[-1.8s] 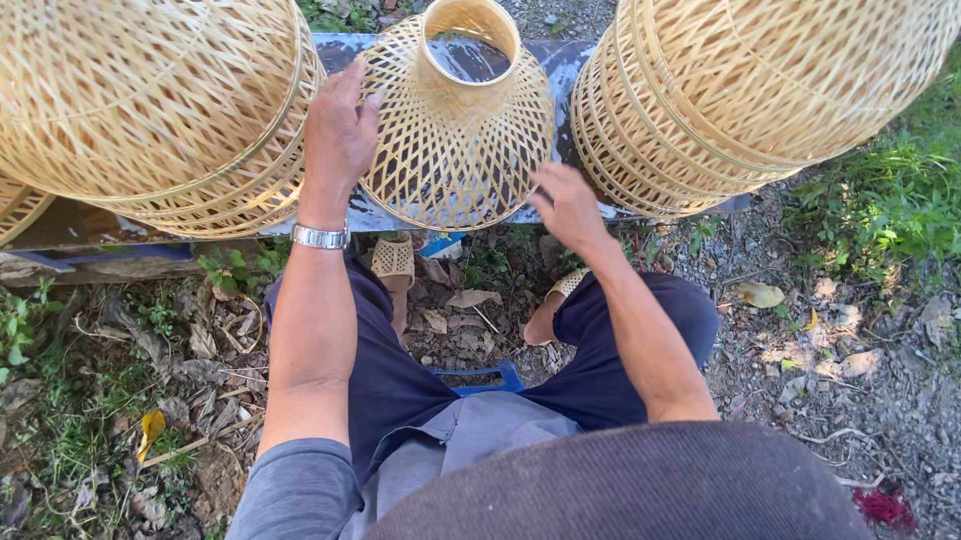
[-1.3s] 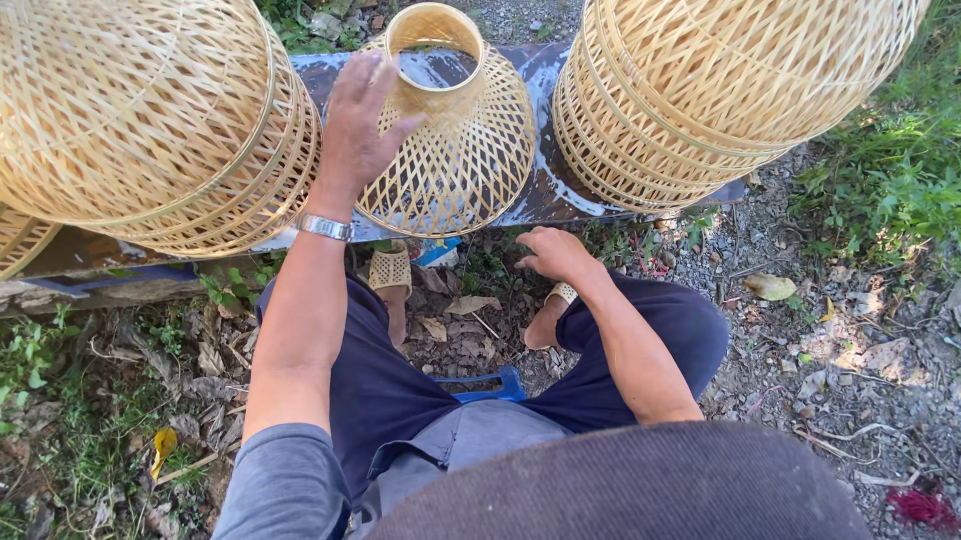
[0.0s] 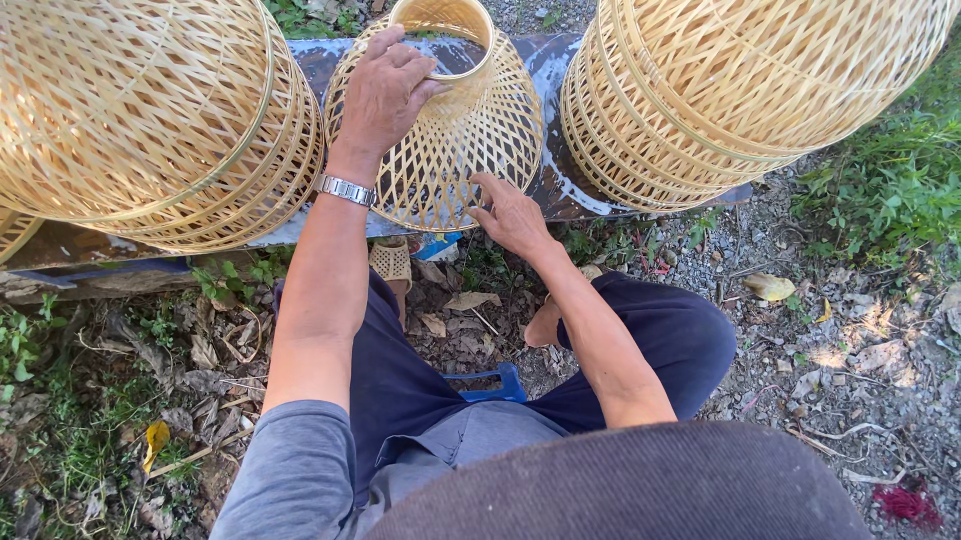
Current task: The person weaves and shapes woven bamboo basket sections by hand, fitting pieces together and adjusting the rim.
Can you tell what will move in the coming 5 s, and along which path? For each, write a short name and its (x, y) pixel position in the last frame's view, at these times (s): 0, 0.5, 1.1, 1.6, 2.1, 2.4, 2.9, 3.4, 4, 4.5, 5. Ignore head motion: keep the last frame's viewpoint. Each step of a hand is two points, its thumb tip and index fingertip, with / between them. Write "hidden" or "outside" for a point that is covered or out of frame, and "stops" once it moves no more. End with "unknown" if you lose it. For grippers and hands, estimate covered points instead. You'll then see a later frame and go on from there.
left hand: (437, 89)/(432, 64) (433, 88)/(428, 66) (435, 93)/(426, 75) (433, 93)/(423, 77) (466, 103)/(460, 72) (462, 100)/(469, 67) (472, 96)/(466, 89) (472, 92)/(463, 88) (473, 88)/(455, 72) (459, 91)/(447, 74) (447, 97)/(436, 88)
right hand: (474, 213)/(477, 179) (466, 212)/(468, 186) (442, 216)/(441, 183) (443, 216)/(442, 186) (455, 251)/(460, 218) (501, 219)/(511, 194) (482, 217)/(495, 190) (487, 224)/(498, 190) (500, 231)/(509, 204) (483, 223)/(492, 194) (509, 180)/(504, 158)

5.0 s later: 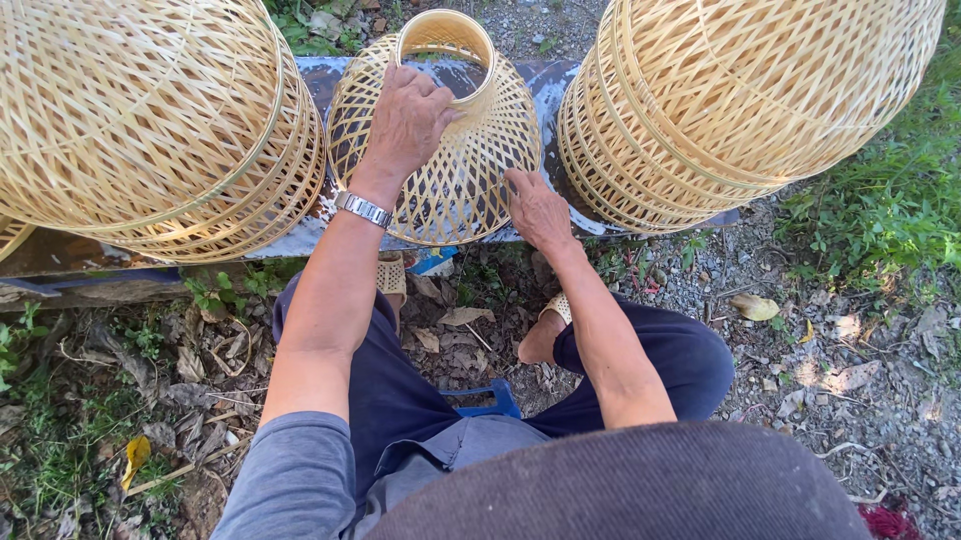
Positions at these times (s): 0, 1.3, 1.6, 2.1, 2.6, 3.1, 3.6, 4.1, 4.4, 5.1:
left hand: (457, 115)/(447, 106) (447, 109)/(449, 99) (446, 106)/(445, 105) (449, 108)/(447, 99) (457, 93)/(447, 78) (468, 107)/(451, 96) (447, 116)/(443, 90) (446, 114)/(443, 95) (461, 107)/(452, 75) (451, 106)/(440, 103)
right hand: (513, 196)/(509, 175) (479, 217)/(481, 191) (478, 215)/(483, 192) (477, 211)/(485, 188) (488, 224)/(503, 193) (504, 247)/(517, 224) (505, 215)/(510, 184) (508, 205)/(508, 176) (513, 221)/(525, 183) (489, 227)/(497, 195)

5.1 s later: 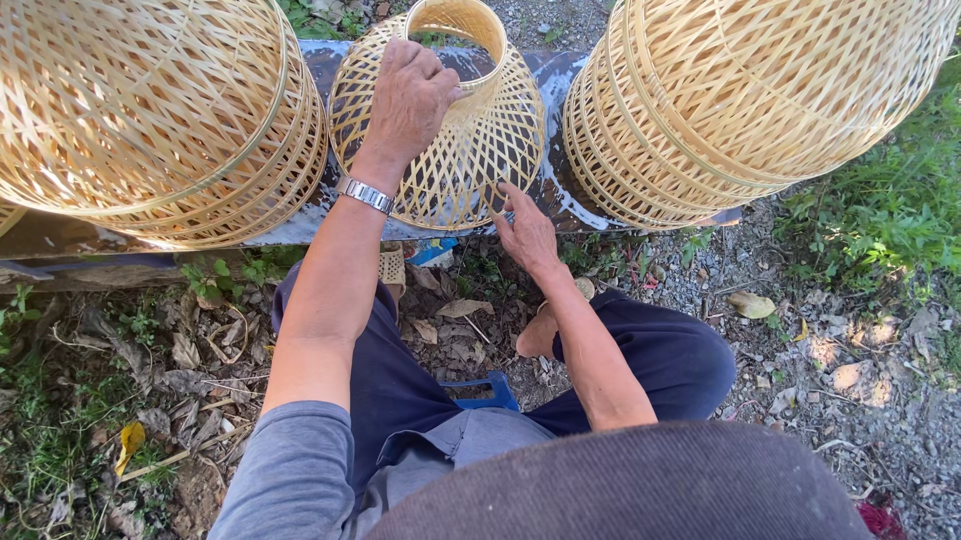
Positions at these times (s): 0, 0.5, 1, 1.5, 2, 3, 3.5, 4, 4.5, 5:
woven bamboo funnel-shaped basket: (440, 120) (442, 118) (436, 114) (442, 115) (444, 117) (473, 82) (456, 68) (463, 48) (465, 112) (459, 129)
left hand: (460, 93)/(450, 90) (459, 93)/(450, 89) (466, 89)/(455, 87) (472, 92)/(472, 68) (485, 95)/(482, 73) outside outside (463, 6)/(447, 11) (499, 89)/(492, 83) (416, 159)/(377, 105)
right hand: (495, 218)/(503, 186) (498, 204)/(504, 177) (509, 207)/(520, 175) (488, 223)/(496, 192) (493, 216)/(502, 187) (518, 263)/(528, 247) (510, 274)/(520, 259) (509, 282)/(517, 266) (511, 293)/(519, 274) (509, 299)/(517, 284)

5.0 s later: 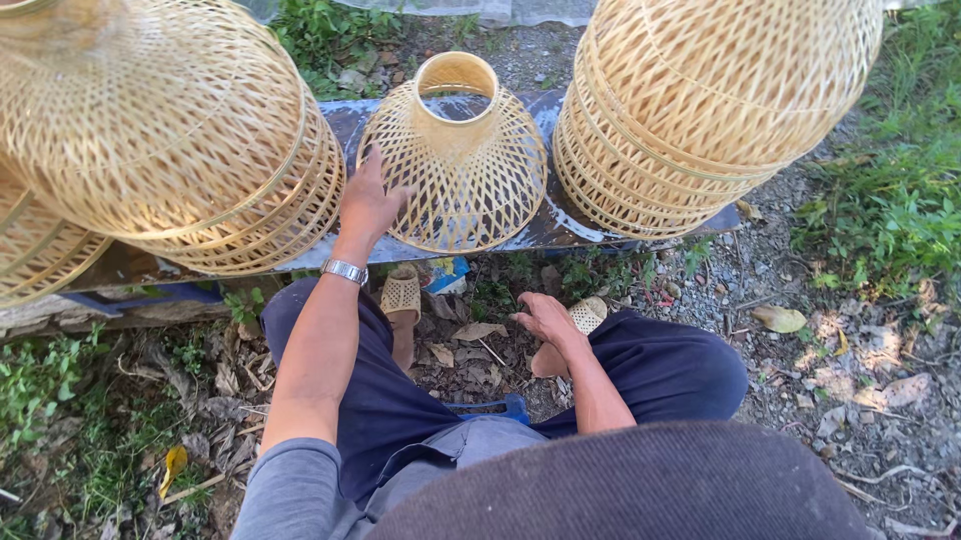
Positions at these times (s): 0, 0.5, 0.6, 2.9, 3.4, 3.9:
woven bamboo funnel-shaped basket: (453, 159) (448, 159) (447, 160) hidden (157, 101) (157, 101)
woven bamboo funnel-shaped basket: (733, 63) (733, 63) (733, 63) (733, 63) (733, 63) (791, 55)
left hand: (416, 189)/(377, 143) (419, 171)/(407, 142) (441, 159)/(442, 121) unknown
right hand: (514, 318)/(522, 302) (520, 290)/(526, 267) (534, 285)/(542, 264) (518, 320)/(523, 295) (549, 287)/(549, 260) (521, 280)/(528, 260)

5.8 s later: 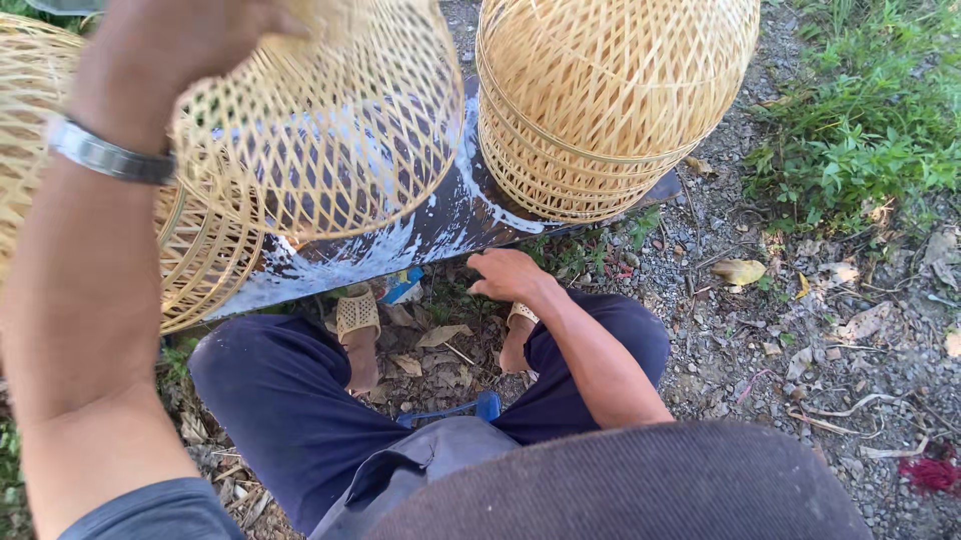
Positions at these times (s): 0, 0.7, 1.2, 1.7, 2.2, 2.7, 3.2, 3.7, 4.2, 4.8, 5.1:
woven bamboo funnel-shaped basket: hidden (368, 154) (374, 179) (380, 174) (380, 174) (378, 173) (381, 163) (376, 159) stops
right hand: (472, 290)/(475, 265) (524, 250)/(525, 199) (499, 288)/(496, 254) (500, 270)/(498, 233) (499, 275)/(497, 237) (499, 278)/(495, 243) (477, 280)/(469, 249) (466, 240)/(448, 216) (469, 229)/(442, 212) (467, 233)/(442, 214) (447, 245)/(426, 224)

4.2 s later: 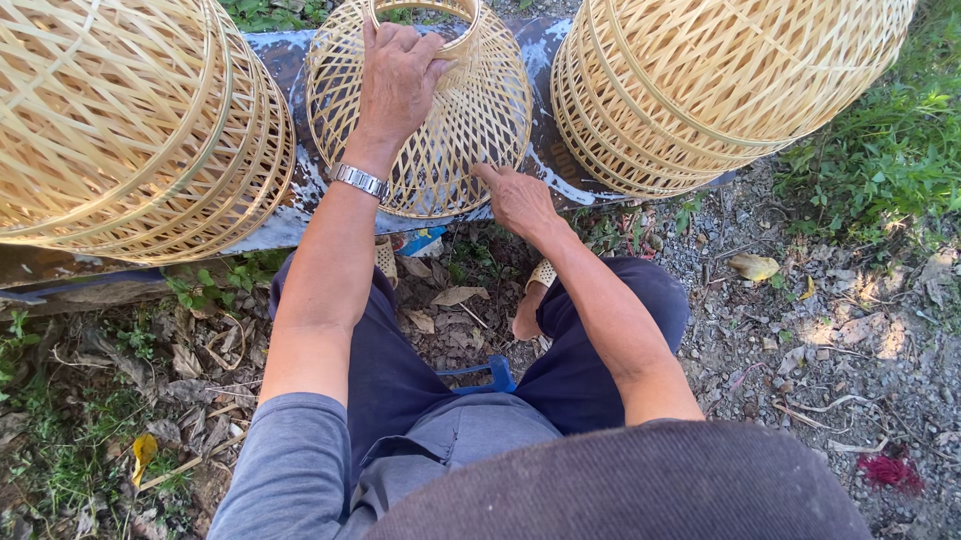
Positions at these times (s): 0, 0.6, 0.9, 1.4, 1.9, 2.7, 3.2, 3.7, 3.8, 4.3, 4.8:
left hand: (449, 65)/(440, 42) (446, 64)/(438, 45) (446, 64)/(437, 47) (446, 64)/(435, 48) (442, 60)/(437, 39) (443, 54)/(438, 30) (442, 56)/(437, 37) (437, 59)/(436, 47) (425, 61)/(430, 43) (429, 64)/(421, 51) (435, 64)/(430, 54)
right hand: (503, 190)/(478, 169) (499, 194)/(477, 171) (477, 204)/(459, 179) (481, 205)/(460, 181) (460, 215)/(449, 191) (437, 233)/(433, 193) (431, 234)/(432, 190) (452, 208)/(451, 186) (478, 198)/(478, 183) (488, 206)/(483, 177) (461, 214)/(453, 182)

